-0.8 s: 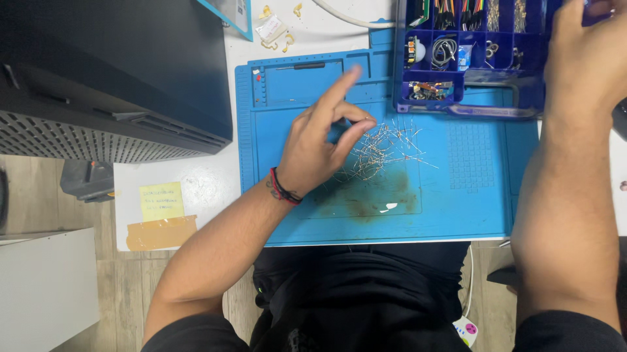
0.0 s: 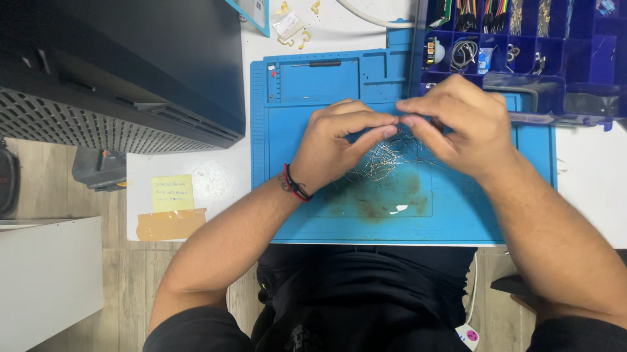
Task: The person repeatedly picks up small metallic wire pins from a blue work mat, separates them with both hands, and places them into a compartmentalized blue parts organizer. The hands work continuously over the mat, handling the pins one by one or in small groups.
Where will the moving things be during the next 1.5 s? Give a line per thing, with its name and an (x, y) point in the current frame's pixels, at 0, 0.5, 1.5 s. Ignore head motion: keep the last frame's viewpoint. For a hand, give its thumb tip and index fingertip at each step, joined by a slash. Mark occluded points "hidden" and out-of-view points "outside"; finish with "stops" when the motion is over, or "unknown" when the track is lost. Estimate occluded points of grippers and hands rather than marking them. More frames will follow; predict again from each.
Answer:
left hand: (393, 133)/(399, 125) (389, 132)/(403, 125) (358, 126)/(382, 112)
right hand: (406, 113)/(403, 105) (402, 118)/(397, 120) (578, 4)/(571, 30)

